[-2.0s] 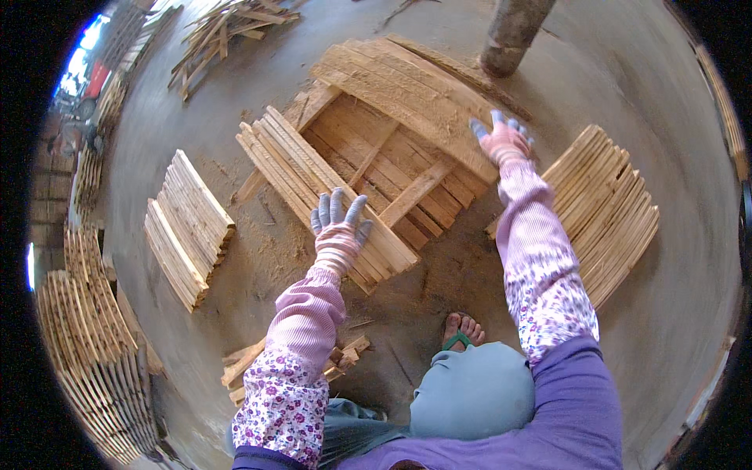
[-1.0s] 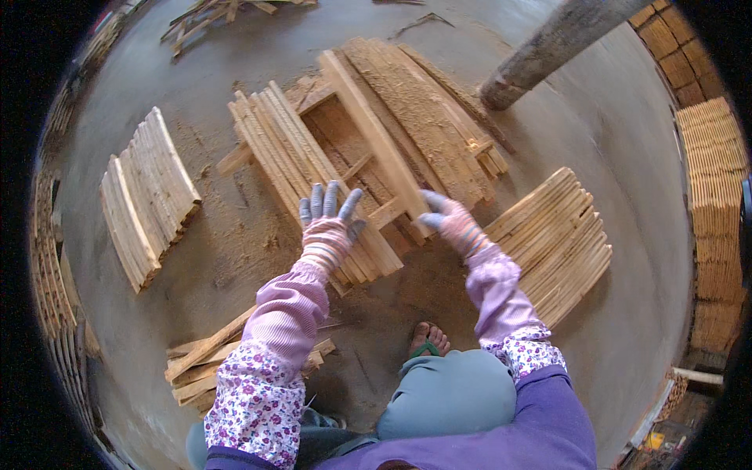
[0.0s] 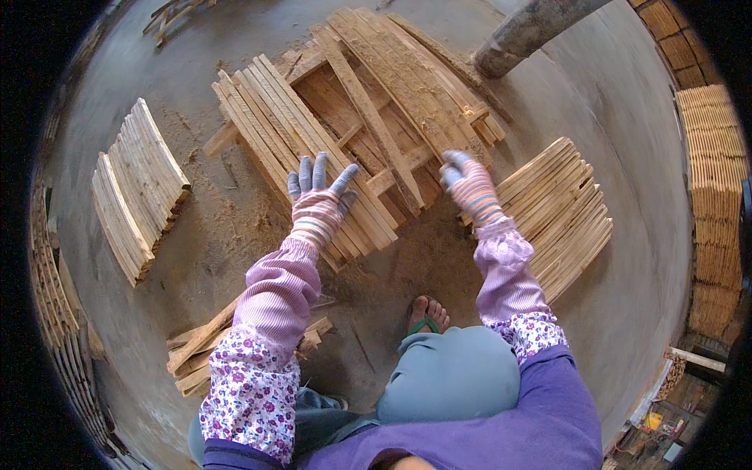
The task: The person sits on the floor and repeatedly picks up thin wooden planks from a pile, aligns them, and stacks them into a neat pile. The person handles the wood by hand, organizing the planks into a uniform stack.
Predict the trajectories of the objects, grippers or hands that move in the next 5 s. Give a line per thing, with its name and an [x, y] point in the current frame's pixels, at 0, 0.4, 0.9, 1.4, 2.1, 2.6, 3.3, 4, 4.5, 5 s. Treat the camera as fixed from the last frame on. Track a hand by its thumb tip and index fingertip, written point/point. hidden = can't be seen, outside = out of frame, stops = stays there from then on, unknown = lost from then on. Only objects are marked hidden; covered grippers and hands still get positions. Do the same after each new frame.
rough wooden plank: [370, 117] [373, 114] [361, 121] [334, 117] [336, 126] [348, 98] [224, 147] [220, 347] [239, 332] [239, 332]
thin wooden plank: hidden hidden [401, 97] [402, 81] [400, 102] [379, 115] [373, 122] [350, 114] [350, 114] [410, 100]
right hand: [444, 170]/[443, 157] [414, 188]/[405, 186] [414, 194]/[398, 185] [446, 156]/[446, 145] [432, 171]/[419, 156] [408, 184]/[391, 164] [419, 171]/[411, 156] [422, 172]/[422, 156] [441, 160]/[436, 137] [440, 184]/[445, 154]

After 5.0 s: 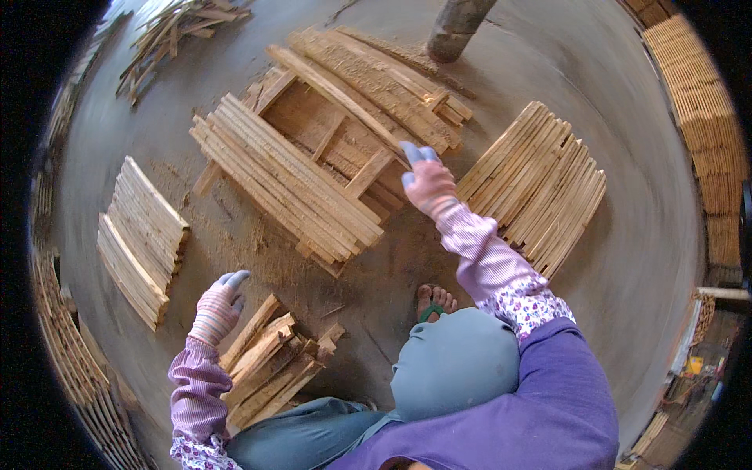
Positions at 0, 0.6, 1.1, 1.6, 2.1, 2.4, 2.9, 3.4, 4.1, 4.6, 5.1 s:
thin wooden plank: [347, 103] [602, 239] hidden hidden hidden hidden hidden hidden hidden hidden hidden
dusty wooden plank: hidden [389, 87] [389, 87] [397, 79] [351, 88] [258, 276] [253, 352] [258, 347] [258, 347] hidden hidden
pair of wooden planks: hidden hidden hidden hidden hidden [378, 89] [366, 83] [359, 95] [376, 69] [346, 102] [299, 153]
thin wooden plank: hidden hidden hidden hidden hidden hidden hidden hidden hidden [377, 95] [360, 81]
left hand: [239, 300]/[245, 274] [319, 251]/[331, 224] [323, 244]/[332, 215] [302, 259]/[306, 232] [313, 253]/[321, 215] [295, 284]/[303, 247] [268, 363]/[260, 341] [262, 358]/[250, 337] [262, 327]/[255, 306] [338, 249]/[330, 224] [332, 182]/[316, 170]
right hand: [413, 174]/[410, 145] [569, 277]/[567, 278] [508, 171]/[524, 152] [462, 136]/[453, 120] [432, 160]/[411, 142] [355, 241]/[337, 229] [424, 127]/[421, 120] [411, 140]/[401, 137] [425, 153]/[428, 120] [394, 177]/[389, 136] [428, 145]/[422, 124]

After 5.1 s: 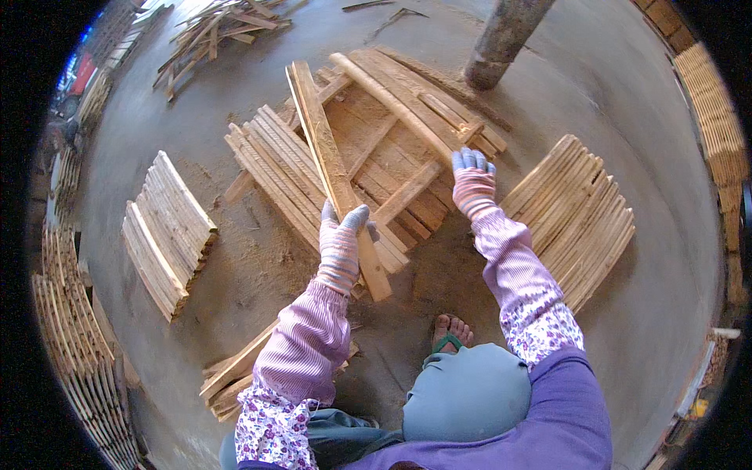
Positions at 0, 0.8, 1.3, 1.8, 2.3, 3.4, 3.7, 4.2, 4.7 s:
bundle of aligned wooden planks: [303, 188] [303, 188] [303, 188] [303, 188] [303, 188] [303, 188] [304, 199] [219, 217] [142, 255]
pair of wooden planks: [333, 176] [254, 201] [261, 201] [267, 200] [514, 187] hidden hidden hidden hidden
thin wooden plank: [397, 106] [341, 169] [341, 169] hidden hidden hidden hidden hidden hidden
thin wooden plank: hidden [427, 112] [419, 125] [342, 170] [366, 179] hidden hidden hidden hidden
left hand: [363, 208]/[348, 193] [286, 226]/[271, 215] [292, 230]/[273, 214] [305, 231]/[280, 213] [462, 299]/[455, 242] [324, 255]/[298, 245] [337, 256]/[306, 236] [270, 253]/[240, 231] [173, 268]/[162, 259]
right hand: [461, 176]/[457, 154] [430, 189]/[431, 171] [471, 163]/[447, 170] [391, 221]/[391, 206] [469, 242]/[471, 232] [443, 227]/[444, 205] [382, 231]/[392, 199] [298, 253]/[303, 201] [182, 264]/[184, 232]

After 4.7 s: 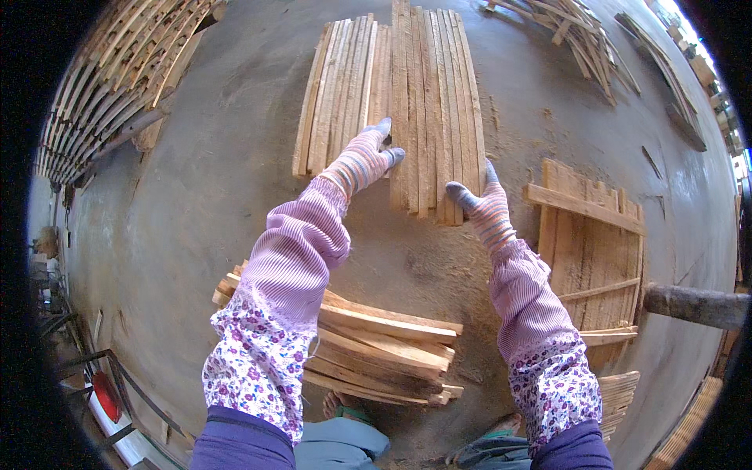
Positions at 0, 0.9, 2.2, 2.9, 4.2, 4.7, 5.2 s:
bundle of aligned wooden planks: [435, 112] [384, 97] stops
narrow wooden stick: [599, 289] [599, 289] [538, 260] [610, 373] hidden hidden hidden
wooden slat: hidden hidden [682, 340] [678, 359] stops
wooden slat: [587, 208] [587, 208] [653, 303] [664, 360] stops
wooden slat: [602, 337] [602, 337] [602, 337] [602, 337] [602, 337] [583, 337] [581, 359]
pale wooden slat: hidden hidden hidden [616, 341] [571, 338] [340, 325] [356, 294]
left hand: [400, 152]/[386, 120] [363, 134]/[362, 111] [515, 271]/[515, 261] [567, 394]/[579, 377] [562, 359]/[581, 315] [303, 342]/[314, 317] [305, 312]/[321, 287]
right hand: [448, 183]/[469, 154] [475, 138]/[506, 122] [597, 314]/[620, 307] [642, 369]/[634, 362] [576, 351]/[576, 345] [576, 352]/[585, 333] [564, 368]/[578, 358]

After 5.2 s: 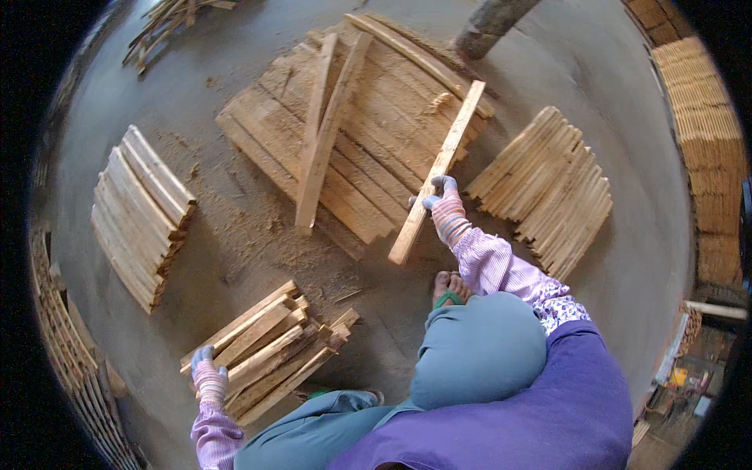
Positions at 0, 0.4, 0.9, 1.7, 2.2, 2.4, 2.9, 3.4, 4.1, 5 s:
wooden slat: [317, 100] [317, 100] [317, 100] [317, 100] [317, 100] [312, 113] [444, 95] [605, 206] hidden hidden
wooden slat: [329, 132] [329, 132] [352, 117] [362, 140] [367, 148] [381, 127] [420, 98] [472, 127] [394, 98] [110, 218]
wooden slat: [439, 172] [450, 184] [427, 160] [402, 154] [386, 153] [395, 133] [396, 120] [408, 139] [383, 112] [123, 209]
left hand: [222, 369]/[211, 348] [301, 259]/[288, 227] [317, 222]/[329, 211] [364, 252]/[356, 228] [384, 248]/[370, 222] [320, 224]/[299, 197] [419, 247]/[397, 222] [400, 249]/[408, 203] [401, 193]/[369, 181] [157, 216]/[141, 225]
right hand: [423, 200]/[431, 176] [440, 219]/[439, 196] [424, 203]/[420, 179] [406, 195]/[397, 172] [376, 210]/[390, 168] [383, 184]/[405, 149] [381, 198]/[399, 159] [578, 257]/[585, 254] [586, 240]/[594, 247] [307, 182]/[282, 174]

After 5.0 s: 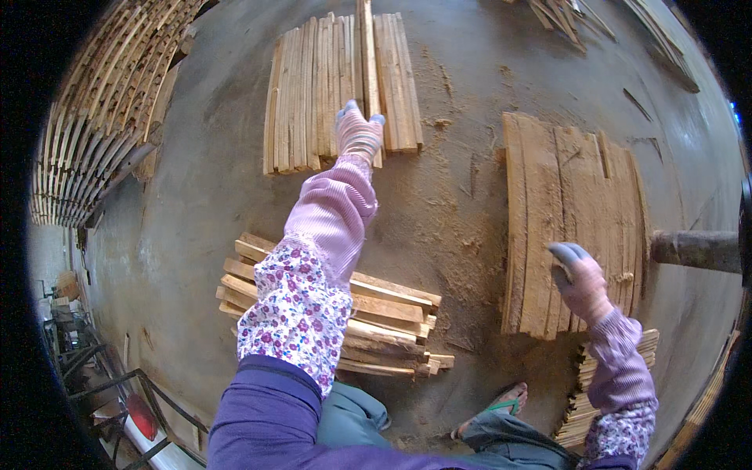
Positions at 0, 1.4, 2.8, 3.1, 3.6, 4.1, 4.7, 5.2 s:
thin wooden plank: [513, 223] [513, 223] [522, 208] [438, 219] [325, 315] [354, 326] hidden hidden
bark-edged wooden plank: hidden hidden [521, 228] [521, 228] [520, 222] [532, 244] [346, 323] [324, 310]
left hand: [377, 117]/[349, 102] [498, 296]/[497, 267] [518, 282]/[508, 254] [466, 171]/[448, 167] [304, 325]/[313, 298] [363, 298]/[383, 270] [347, 333]/[354, 306] [488, 298]/[480, 268]
right hand: [559, 268]/[553, 245] [569, 286]/[575, 264] [497, 356]/[504, 330] [504, 352]/[505, 330] [495, 328]/[502, 312] [518, 332]/[515, 308] [521, 316]/[544, 279] [509, 327]/[509, 296]

